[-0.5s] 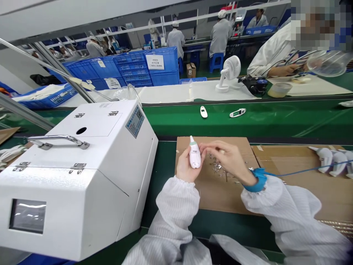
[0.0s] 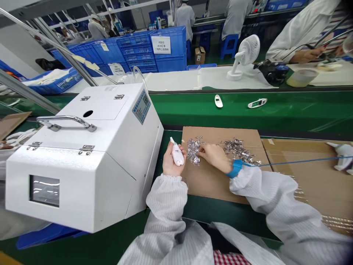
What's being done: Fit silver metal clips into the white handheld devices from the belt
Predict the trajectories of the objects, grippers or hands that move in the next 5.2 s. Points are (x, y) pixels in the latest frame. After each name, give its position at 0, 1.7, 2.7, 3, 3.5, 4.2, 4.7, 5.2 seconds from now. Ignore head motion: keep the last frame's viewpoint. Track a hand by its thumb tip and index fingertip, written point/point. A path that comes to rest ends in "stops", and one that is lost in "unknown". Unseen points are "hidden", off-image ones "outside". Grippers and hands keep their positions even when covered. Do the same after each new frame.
white handheld device: (177, 153) hidden (210, 175) (211, 176) (208, 173) (246, 88) stops
white handheld device: hidden hidden hidden hidden (163, 117) (164, 115) (183, 106) (202, 145)
small pick tool with cream handle: hidden hidden (213, 166) (224, 163) (235, 163) hidden hidden hidden
right hand: (200, 153)/(201, 154) (205, 159)/(197, 158) (220, 143)/(224, 164) (241, 128)/(241, 153) (250, 133)/(250, 156) (221, 113)/(222, 112) (224, 141)/(223, 142) (220, 141)/(219, 142)

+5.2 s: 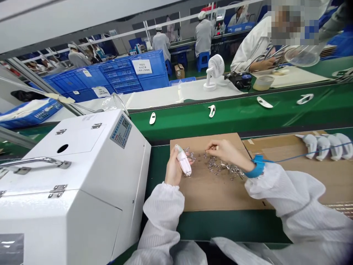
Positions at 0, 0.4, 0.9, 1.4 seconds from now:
white handheld device: (184, 161) (191, 171) (189, 174) (187, 175)
left hand: (180, 147)/(181, 146) (188, 152)/(188, 148) (190, 154)/(190, 149) (191, 154)/(190, 150)
right hand: (207, 151)/(206, 151) (198, 167)/(195, 169) stops

